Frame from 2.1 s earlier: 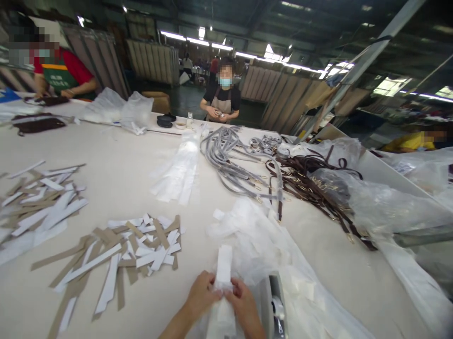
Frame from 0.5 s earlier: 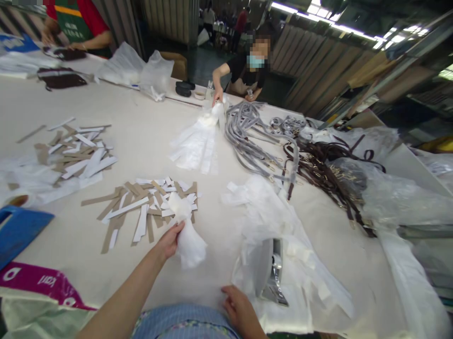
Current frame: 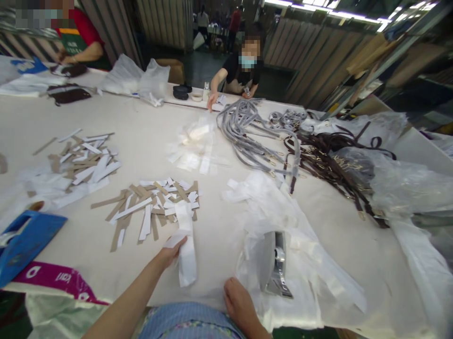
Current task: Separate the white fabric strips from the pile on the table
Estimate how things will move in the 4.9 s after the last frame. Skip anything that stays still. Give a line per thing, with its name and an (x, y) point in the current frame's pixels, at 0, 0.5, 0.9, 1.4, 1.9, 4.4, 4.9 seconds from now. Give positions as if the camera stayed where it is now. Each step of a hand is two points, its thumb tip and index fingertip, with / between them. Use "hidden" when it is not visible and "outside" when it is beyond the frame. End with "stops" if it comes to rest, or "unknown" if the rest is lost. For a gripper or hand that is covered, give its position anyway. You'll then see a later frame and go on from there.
small stack of white fabric strips: (185, 243) (198, 253) (197, 247) (196, 240) (199, 242) hidden (249, 244)
left hand: (189, 236)/(184, 235) (196, 244)/(187, 251) (191, 234)/(193, 232) (194, 258)/(199, 252) (204, 249)/(199, 250) unknown
right hand: (229, 296)/(226, 297) (209, 268)/(213, 270) (203, 268)/(201, 271) (203, 259)/(201, 264) (199, 252)/(196, 261) (291, 222)/(304, 203) (297, 220)/(297, 208)

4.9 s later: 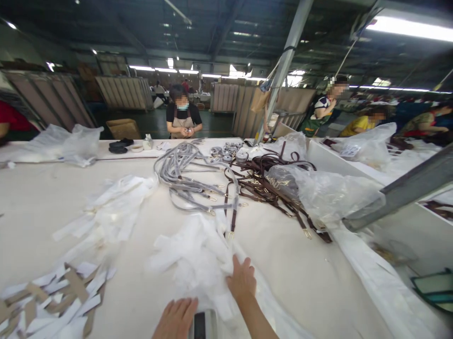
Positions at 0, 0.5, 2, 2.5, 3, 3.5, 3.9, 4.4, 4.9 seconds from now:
grey tape dispenser: (202, 327) (202, 327) hidden outside outside outside stops
large bunch of long white fabric strips: (223, 273) (230, 289) (219, 283) (216, 301) (212, 325) (212, 332) (219, 324) (225, 320) (224, 325)
left hand: (182, 336)/(199, 302) outside unknown
right hand: (236, 276)/(236, 257) (235, 276)/(235, 264) (214, 312)/(208, 306) unknown

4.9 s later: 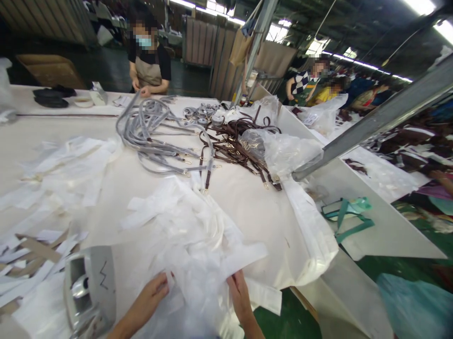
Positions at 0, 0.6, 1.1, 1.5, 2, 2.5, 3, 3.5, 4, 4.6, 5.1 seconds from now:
large bunch of long white fabric strips: (197, 256) (190, 261) (188, 269) (206, 247) (208, 225) (208, 231) (210, 232) (209, 233) (204, 232) (205, 229) (194, 234)
left hand: (171, 285)/(178, 279) (168, 277)/(171, 278) (153, 258)/(149, 266) (193, 268)/(201, 254) unknown
right hand: (228, 277)/(228, 266) (230, 275)/(230, 266) (247, 278)/(242, 275) (240, 257)/(236, 252) (226, 220)/(224, 223) unknown

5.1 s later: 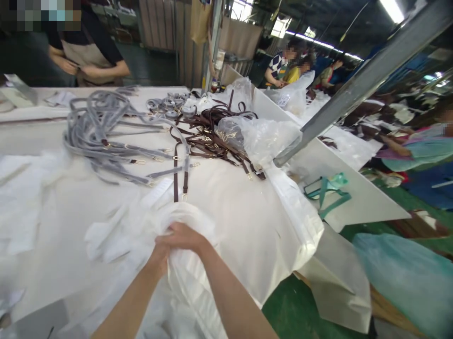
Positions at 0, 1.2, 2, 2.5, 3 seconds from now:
large bunch of long white fabric strips: (173, 254) (190, 265) (182, 265) (178, 264) (187, 263)
left hand: (181, 231)/(184, 233) (195, 255)/(188, 256) (162, 290)/(155, 299) (180, 274)/(188, 269) outside
right hand: (157, 244)/(165, 241) (202, 248)/(202, 251) (186, 265)/(187, 263) unknown

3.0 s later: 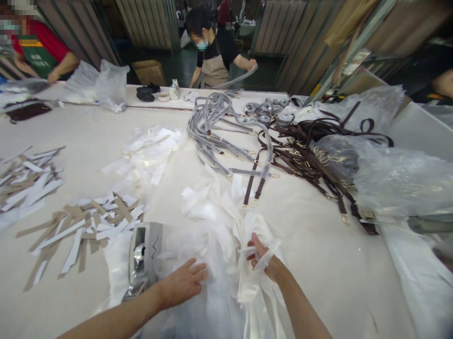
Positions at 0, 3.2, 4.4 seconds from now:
large bunch of long white fabric strips: (248, 259) (247, 247) (251, 259)
left hand: (200, 290)/(194, 293) (256, 240)/(253, 237) (249, 257)/(258, 246)
right hand: (252, 232)/(250, 248) (245, 263)/(247, 267) (254, 255)/(251, 258)

